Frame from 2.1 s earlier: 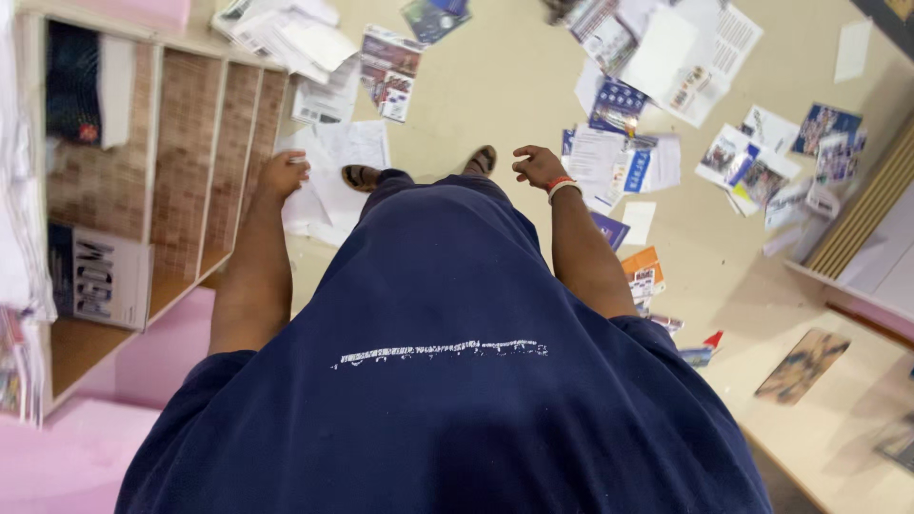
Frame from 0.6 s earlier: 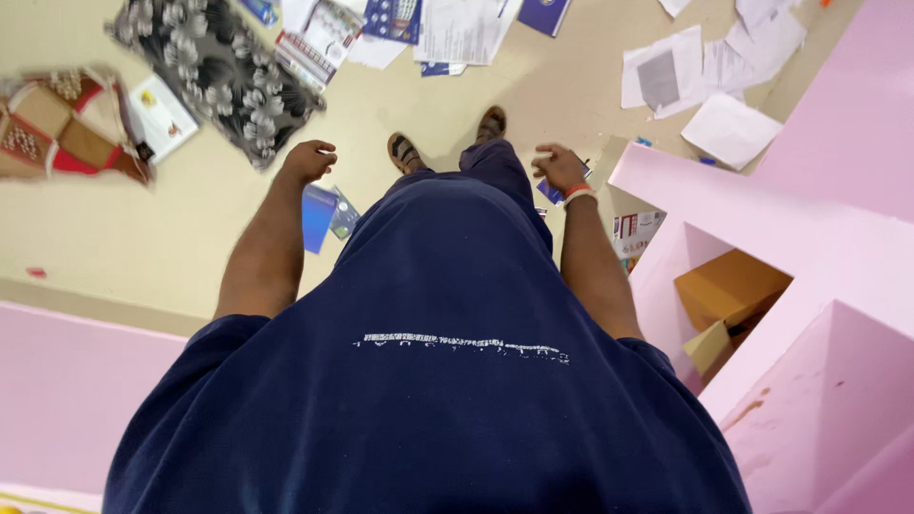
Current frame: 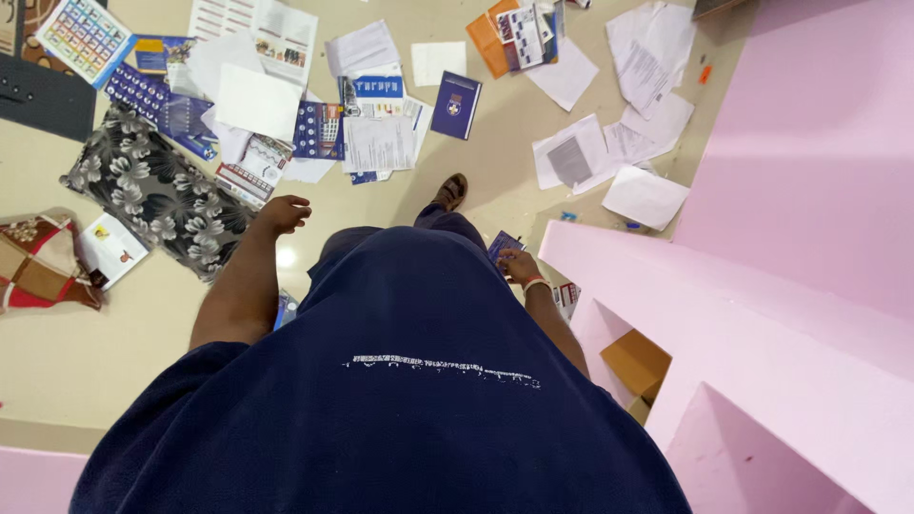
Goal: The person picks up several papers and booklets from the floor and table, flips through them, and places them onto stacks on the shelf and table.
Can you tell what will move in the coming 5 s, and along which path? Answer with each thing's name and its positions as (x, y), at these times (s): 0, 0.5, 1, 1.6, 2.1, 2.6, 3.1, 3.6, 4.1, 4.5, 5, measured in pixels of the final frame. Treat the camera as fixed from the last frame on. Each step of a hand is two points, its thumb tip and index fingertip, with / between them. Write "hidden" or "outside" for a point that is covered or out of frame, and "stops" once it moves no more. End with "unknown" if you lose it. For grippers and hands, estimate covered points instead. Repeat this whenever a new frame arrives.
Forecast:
left hand: (316, 208)/(316, 201) (355, 139)/(354, 134) (356, 41)/(355, 44) outside outside outside outside outside unknown
right hand: (497, 253)/(494, 249) (559, 163)/(559, 155) (554, 88)/(552, 89) outside outside outside outside outside unknown

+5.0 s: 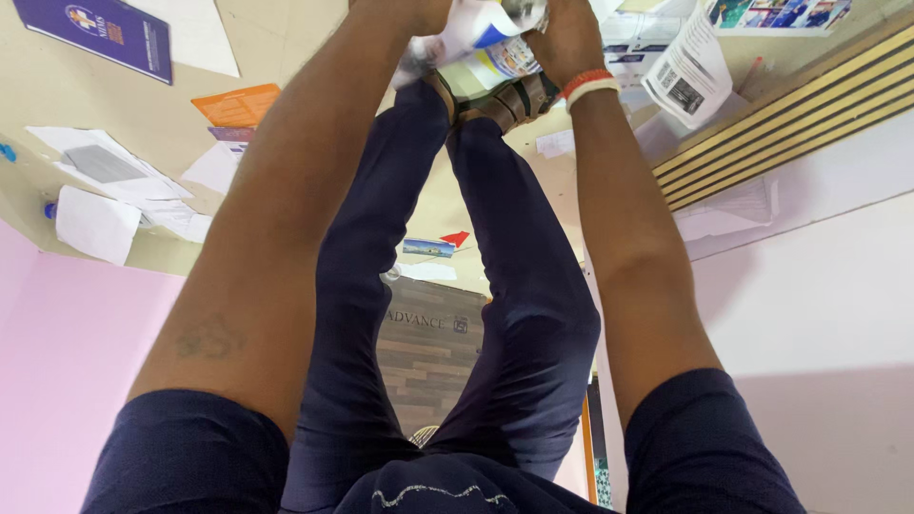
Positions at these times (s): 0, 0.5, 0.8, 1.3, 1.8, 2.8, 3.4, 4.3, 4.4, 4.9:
bunch of printed papers and brochures: (478, 37) (492, 81) (448, 288) hidden hidden outside outside hidden hidden hidden
left hand: (442, 27)/(441, 19) (450, 59)/(443, 53) (440, 141)/(453, 111) outside outside outside outside unknown
right hand: (531, 35)/(537, 3) (538, 55)/(542, 49) (526, 162)/(518, 151) unknown

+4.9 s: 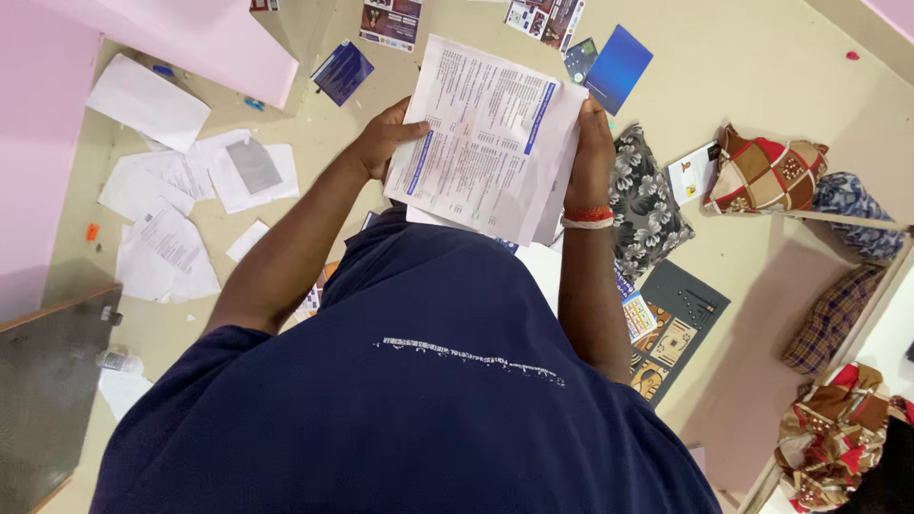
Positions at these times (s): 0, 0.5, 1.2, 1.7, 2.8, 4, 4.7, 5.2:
bunch of printed papers and brochures: (486, 140) outside outside outside outside outside stops
left hand: (425, 124)/(437, 101) outside outside outside outside outside outside outside
right hand: (581, 108)/(572, 91) (520, 20)/outside outside outside outside outside outside (475, 63)/(478, 74)

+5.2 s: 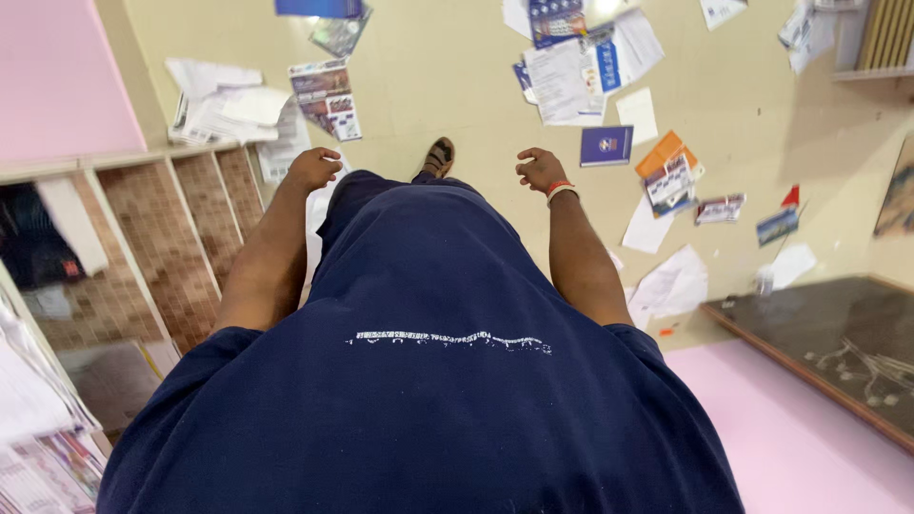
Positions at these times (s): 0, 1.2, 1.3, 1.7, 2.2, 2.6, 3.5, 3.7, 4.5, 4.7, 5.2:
left hand: (344, 164)/(342, 156) outside outside outside outside outside outside outside outside outside outside
right hand: (518, 169)/(518, 160) (564, 120)/(568, 119) (553, 138)/(555, 137) (604, 149)/(597, 149) (742, 139)/(738, 140) (758, 121)/(745, 122) (889, 149)/(875, 150) outside outside outside outside

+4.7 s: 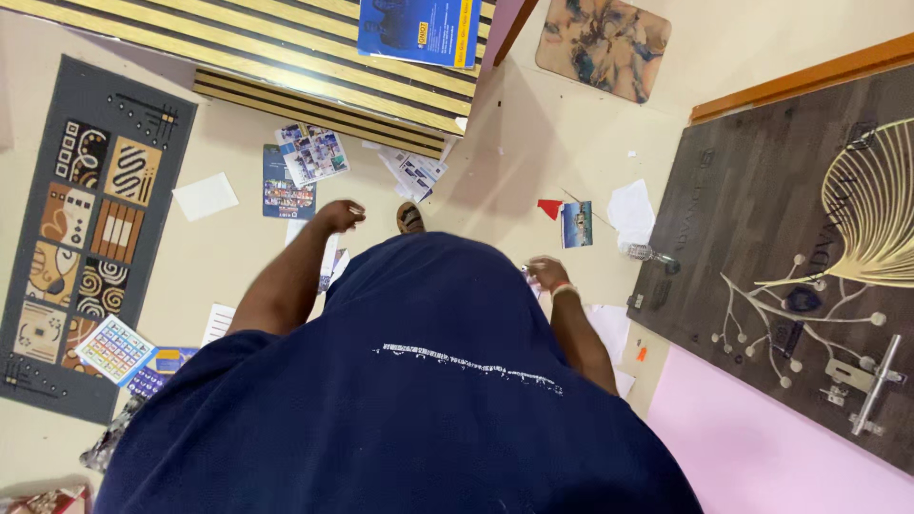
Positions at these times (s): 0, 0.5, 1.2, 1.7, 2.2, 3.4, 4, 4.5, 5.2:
blue book with yellow stripe: (418, 30) (418, 30) (436, 69) (436, 119) (380, 228) (303, 383) (324, 465) outside outside
left hand: (369, 215)/(367, 209) (407, 100)/(409, 87) (468, 111)/(464, 91) (429, 152)/(410, 148) (402, 296)/(380, 293) (342, 425)/(333, 443) (364, 513)/outside outside outside
right hand: (523, 265)/(522, 258) (494, 113)/(491, 84) (514, 80)/(510, 68) (518, 107)/(506, 99) (420, 219)/(406, 212) (264, 397)/(260, 395) (284, 509)/(279, 508) outside outside

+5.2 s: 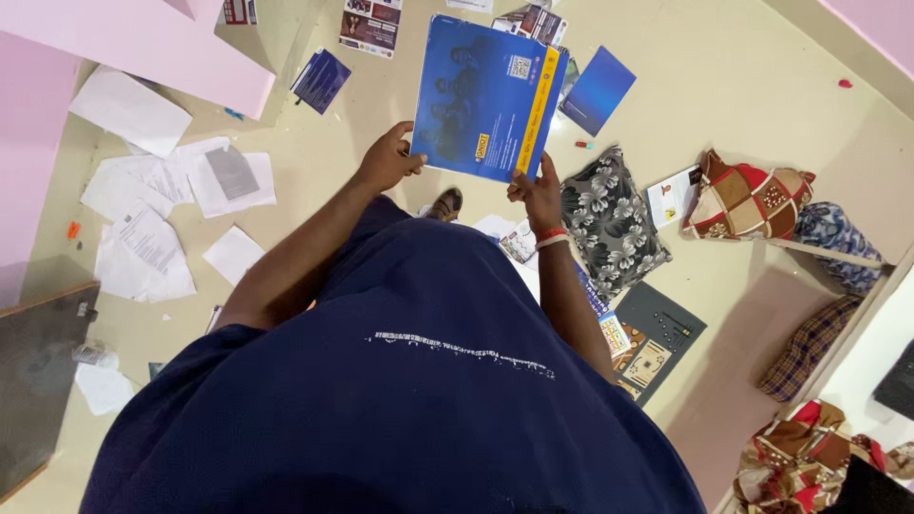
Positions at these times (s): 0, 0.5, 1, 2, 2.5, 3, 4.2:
blue book with yellow stripe: (487, 100) (487, 6) outside outside outside outside hidden
left hand: (422, 161)/(416, 129) (423, 40)/(419, 14) outside outside outside outside outside
right hand: (512, 172)/(524, 150) (520, 53)/(534, 31) outside outside outside outside (574, 22)/(572, 28)

